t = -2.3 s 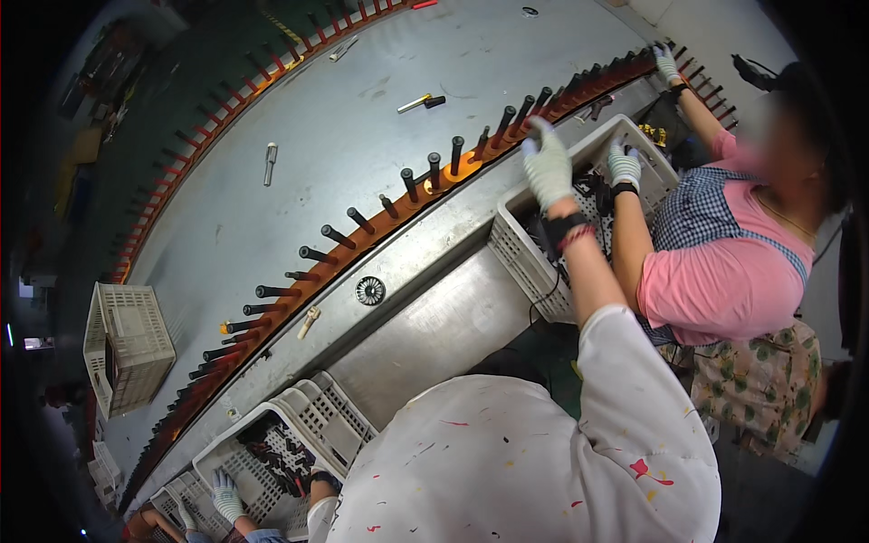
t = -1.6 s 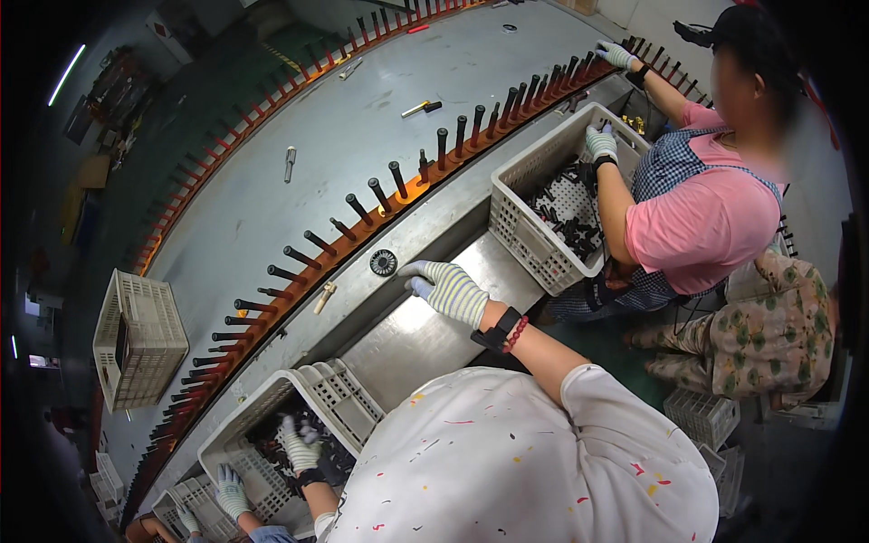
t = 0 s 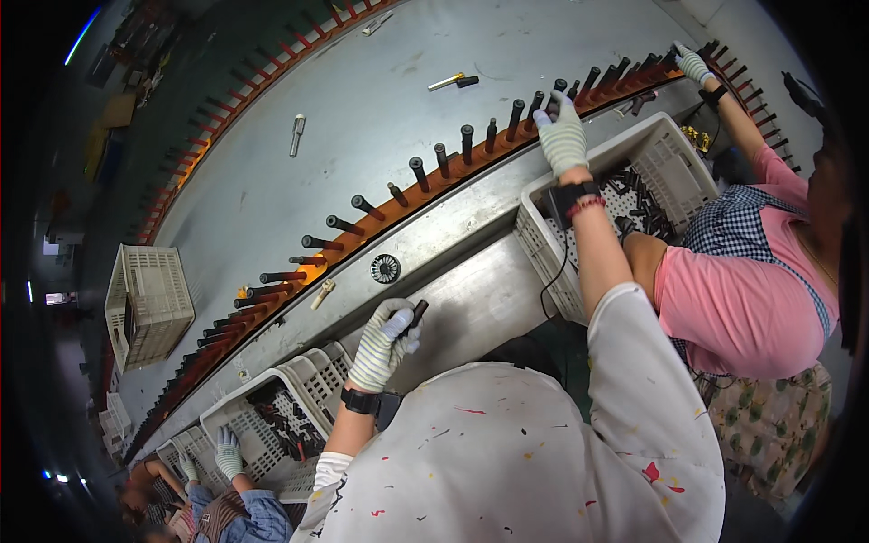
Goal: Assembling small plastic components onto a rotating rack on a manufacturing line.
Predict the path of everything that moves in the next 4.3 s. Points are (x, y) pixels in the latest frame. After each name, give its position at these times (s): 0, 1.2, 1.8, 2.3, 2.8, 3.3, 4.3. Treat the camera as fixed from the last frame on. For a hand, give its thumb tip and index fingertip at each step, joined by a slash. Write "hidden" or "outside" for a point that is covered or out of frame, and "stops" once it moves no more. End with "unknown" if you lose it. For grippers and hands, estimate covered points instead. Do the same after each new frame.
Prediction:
handful of dark plastic tubes: (414, 316) (409, 315) (406, 324) (388, 347) (396, 331) (427, 261) (398, 305)
dark plastic tube: hidden (597, 76) (557, 93) (573, 75) (554, 97) hidden hidden
left hand: (405, 311)/(408, 308) (412, 310)/(413, 294) (408, 318)/(410, 303) (388, 339)/(391, 323) (399, 326)/(402, 311) (412, 249)/(432, 242) (391, 293)/(415, 288)
right hand: (542, 110)/(549, 99) (585, 74)/(598, 77) (546, 94)/(562, 86) (560, 75)/(565, 69) (549, 101)/(561, 93) (461, 236)/(448, 215) (493, 109)/(501, 103)

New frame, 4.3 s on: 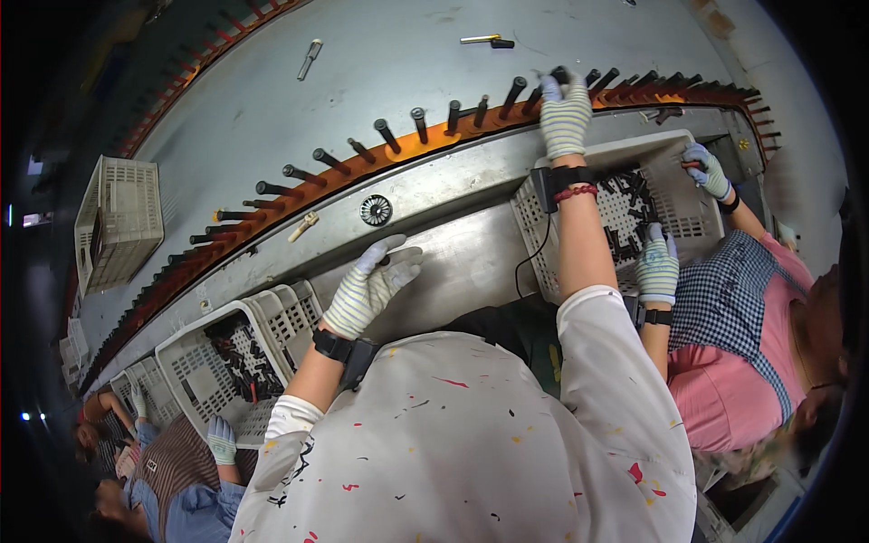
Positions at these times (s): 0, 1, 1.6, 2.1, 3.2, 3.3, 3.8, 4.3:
handful of dark plastic tubes: (384, 259) (362, 289) (388, 242) hidden hidden hidden hidden hidden
small bunch of dark plastic tubes: hidden hidden hidden hidden hidden hidden (281, 294) (324, 354)
left hand: (381, 246)/(406, 243) (354, 274)/(380, 271) (386, 230)/(405, 217) (285, 251)/(316, 246) (267, 331)/(274, 336) (217, 337)/(235, 329) (268, 288)/(300, 297) (316, 341)/(330, 329)
right hand: (545, 78)/(554, 75) (541, 72)/(546, 68) (392, 250)/(388, 226) (544, 105)/(553, 103) (362, 265)/(356, 254) (319, 295)/(315, 282) (289, 293)/(298, 281) (438, 142)/(454, 133)

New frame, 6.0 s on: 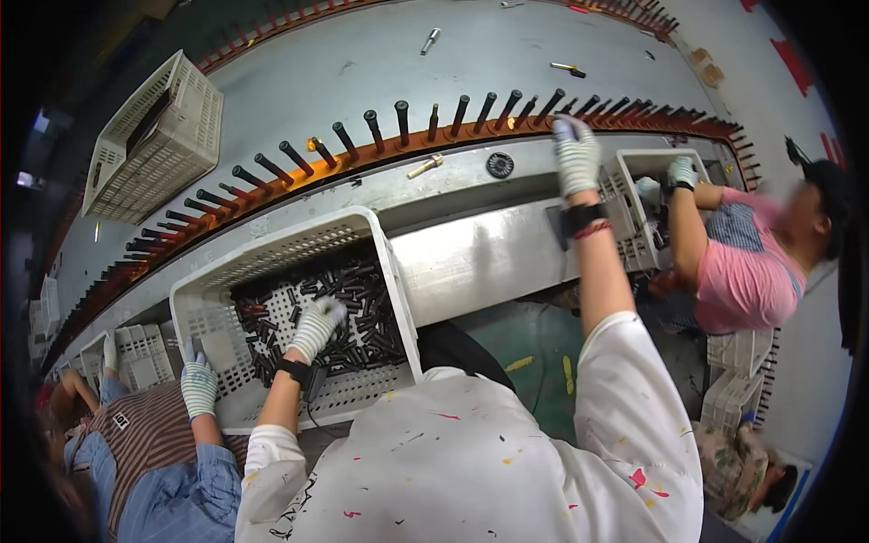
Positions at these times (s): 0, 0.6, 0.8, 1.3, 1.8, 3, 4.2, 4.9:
white perforated crate of dark tubes: (304, 319) (304, 319) (304, 319) (304, 319) (304, 319) (304, 319) (301, 339) (318, 345)
dark plastic tube: hidden hidden hidden (340, 276) (610, 145) (536, 105) hidden hidden
left hand: (346, 307)/(342, 308) (381, 345)/(378, 344) (346, 304)/(359, 300) (327, 285)/(335, 260) (337, 340)/(344, 330) (328, 352)/(332, 342) (309, 245)/(293, 232) (278, 258)/(263, 248)
right hand: (543, 127)/(544, 121) (529, 126)/(537, 116) (423, 231)/(420, 226) (350, 272)/(352, 263) (597, 138)/(608, 134) (533, 101)/(531, 96) (680, 376)/(677, 371) (699, 412)/(702, 393)

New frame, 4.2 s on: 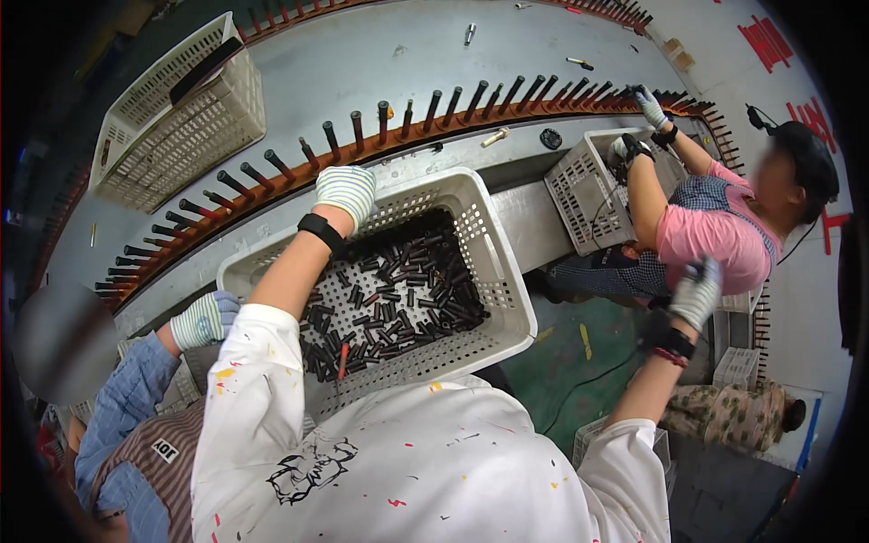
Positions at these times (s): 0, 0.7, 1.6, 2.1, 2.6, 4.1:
white perforated crate of dark tubes: (380, 295) (400, 298) (411, 277) (399, 288) (428, 275) (388, 281)
left hand: (375, 203)/(356, 192) (341, 219)/(323, 210) (343, 225)/(321, 215) (364, 170)/(365, 158) (384, 171)/(392, 158) (299, 231)/(286, 217)
right hand: (709, 259)/(706, 257) (733, 281)/(729, 272) (538, 82)/(533, 82) (484, 80)/(484, 76) (382, 206)/(386, 194) (542, 97)/(543, 93)

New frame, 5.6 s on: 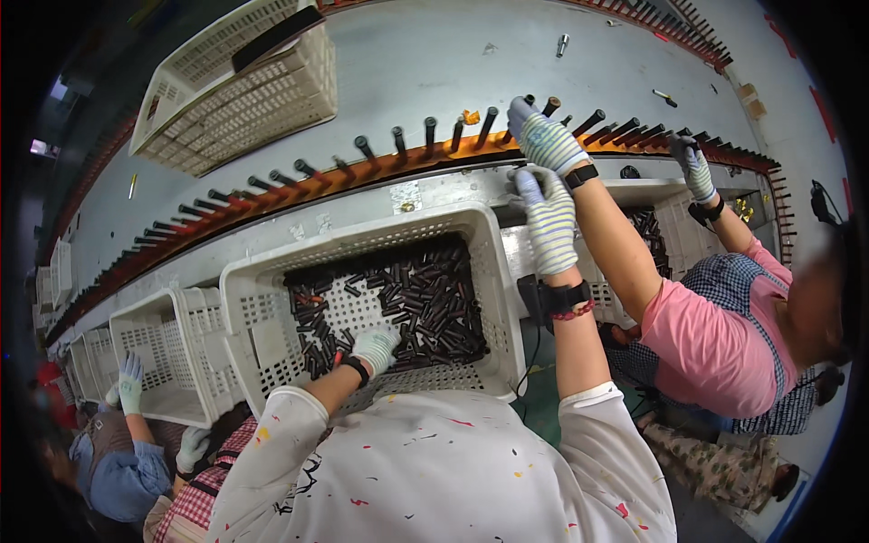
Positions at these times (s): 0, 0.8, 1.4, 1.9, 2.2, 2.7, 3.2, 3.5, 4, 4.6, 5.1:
dark plastic tube: (517, 183) (448, 116) (380, 133) hidden hidden hidden hidden hidden hidden hidden hidden
left hand: (391, 356)/(394, 338) (366, 340)/(364, 330) (311, 315)/(311, 293) (293, 161)/(298, 147) (291, 167)/(296, 154) (244, 136)/(253, 118) (224, 177)/(211, 152) (375, 431)/(394, 395) (333, 396)/(350, 377) (317, 408)/(331, 390) (468, 419)/(470, 396)
right hand: (520, 174)/(517, 174) (435, 121)/(433, 110) (375, 132)/(376, 122) (507, 158)/(512, 148) (529, 326)/(530, 319) (563, 399)/(578, 392) (523, 391)/(519, 393) (533, 395)/(531, 388) (497, 424)/(497, 435) (549, 402)/(542, 411) (535, 414)/(528, 422)

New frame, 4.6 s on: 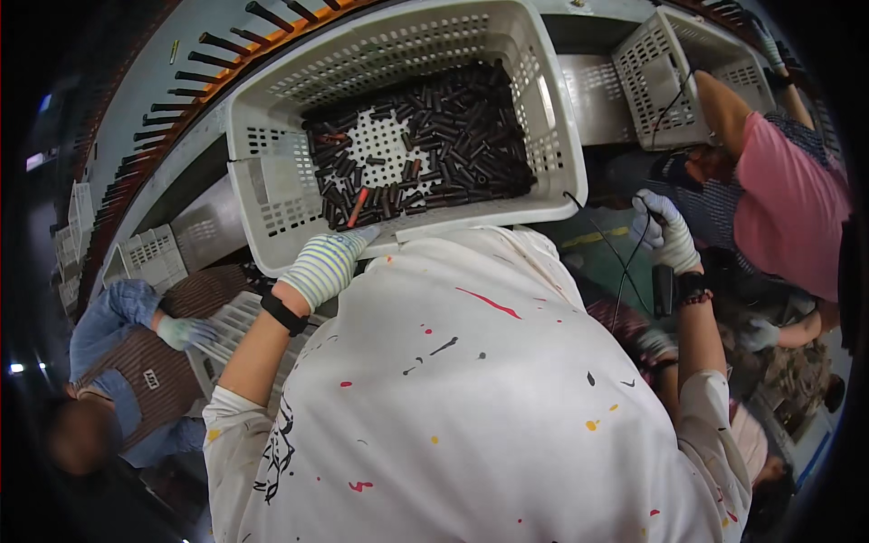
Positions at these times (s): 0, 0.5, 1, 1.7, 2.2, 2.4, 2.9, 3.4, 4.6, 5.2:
white perforated crate of dark tubes: (410, 138) (425, 131) (438, 122) (407, 123) (418, 106) (408, 105) (389, 106) (395, 116) stops
dark plastic tube: hidden hidden hidden hidden hidden hidden hidden (456, 113) outside hidden
left hand: (359, 258)/(375, 232) (562, 216)/(555, 192) (558, 198)/(557, 185) (545, 185)/(566, 170) (549, 178)/(560, 172) (544, 165)/(553, 164) (546, 157)/(559, 159) (338, 191)/(347, 173) (337, 214)/(341, 200) (323, 177)/(332, 164)
right hand: (649, 195)/(644, 210) (632, 229)/(627, 242) (631, 257)/(629, 271) outside outside outside outside (465, 125)/(466, 126) outside (468, 11)/(473, 13)

